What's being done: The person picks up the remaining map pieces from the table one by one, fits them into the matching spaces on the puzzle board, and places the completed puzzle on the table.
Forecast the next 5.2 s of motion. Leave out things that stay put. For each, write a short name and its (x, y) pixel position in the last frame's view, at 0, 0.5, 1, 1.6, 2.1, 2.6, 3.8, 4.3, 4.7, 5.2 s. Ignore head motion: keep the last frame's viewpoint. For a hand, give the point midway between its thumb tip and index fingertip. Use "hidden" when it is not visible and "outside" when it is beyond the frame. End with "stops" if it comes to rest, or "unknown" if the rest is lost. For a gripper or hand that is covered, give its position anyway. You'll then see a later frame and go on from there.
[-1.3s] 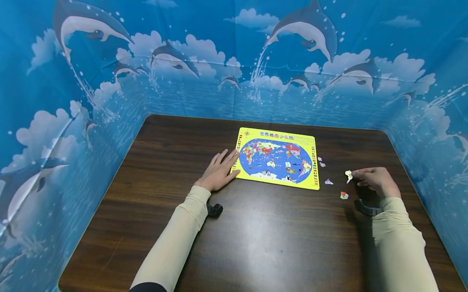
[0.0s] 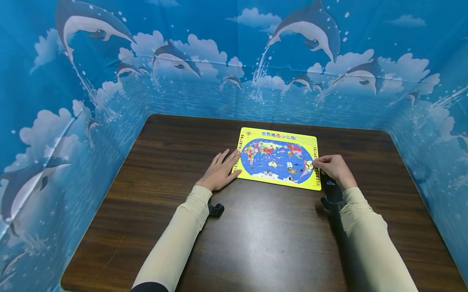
purple triangular map piece: (331, 183) (331, 183) (331, 183) (331, 183) (330, 183) (331, 180) (331, 182) (330, 183) (322, 173) (288, 164)
right hand: (308, 164) (307, 168) (306, 167) (317, 166) (329, 183) (328, 175) (326, 180) (326, 181) (317, 169) (286, 162)

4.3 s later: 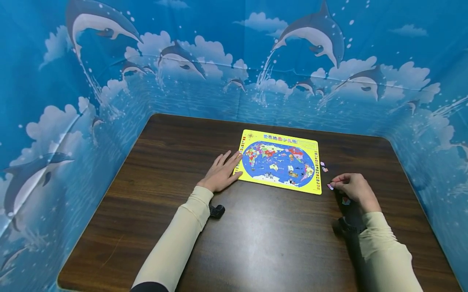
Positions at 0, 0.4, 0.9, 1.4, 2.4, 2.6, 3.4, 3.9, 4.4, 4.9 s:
purple triangular map piece: (331, 187) (323, 176) (290, 166) (263, 163) (253, 158) (252, 159) hidden hidden hidden hidden
red, green and yellow map piece: (346, 201) (346, 201) (346, 201) (346, 201) (346, 201) (346, 201) (346, 201) (346, 201) (341, 192) (336, 184)
right hand: (327, 184) (318, 173) (287, 164) (259, 161) (248, 161) (247, 162) (297, 159) (341, 184) unknown

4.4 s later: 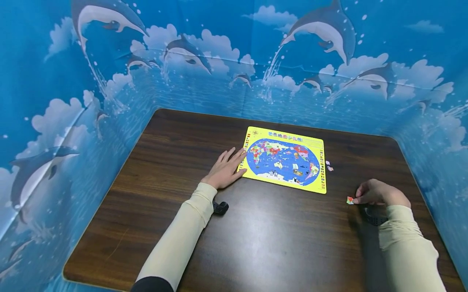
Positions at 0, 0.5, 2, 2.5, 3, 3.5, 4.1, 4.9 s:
red, green and yellow map piece: (346, 192) (341, 184) (340, 182) (339, 181) (339, 182) (339, 181) (340, 179) (332, 175)

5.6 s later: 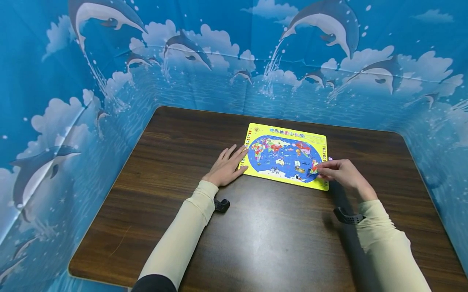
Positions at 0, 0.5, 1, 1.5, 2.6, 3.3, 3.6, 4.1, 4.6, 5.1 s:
red, green and yellow map piece: (314, 169) (295, 164) (265, 153) (257, 150) (257, 153) (258, 151) (257, 150) (258, 150) (258, 150) hidden
right hand: (312, 170) (293, 163) (263, 152) (255, 151) (251, 154) (251, 153) (253, 151) (290, 142) (334, 161) (329, 165)

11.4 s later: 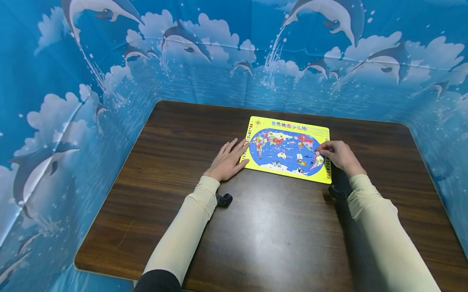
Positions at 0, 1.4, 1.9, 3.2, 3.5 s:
right hand: (314, 152) (315, 154) (341, 144) (329, 150) (328, 151)

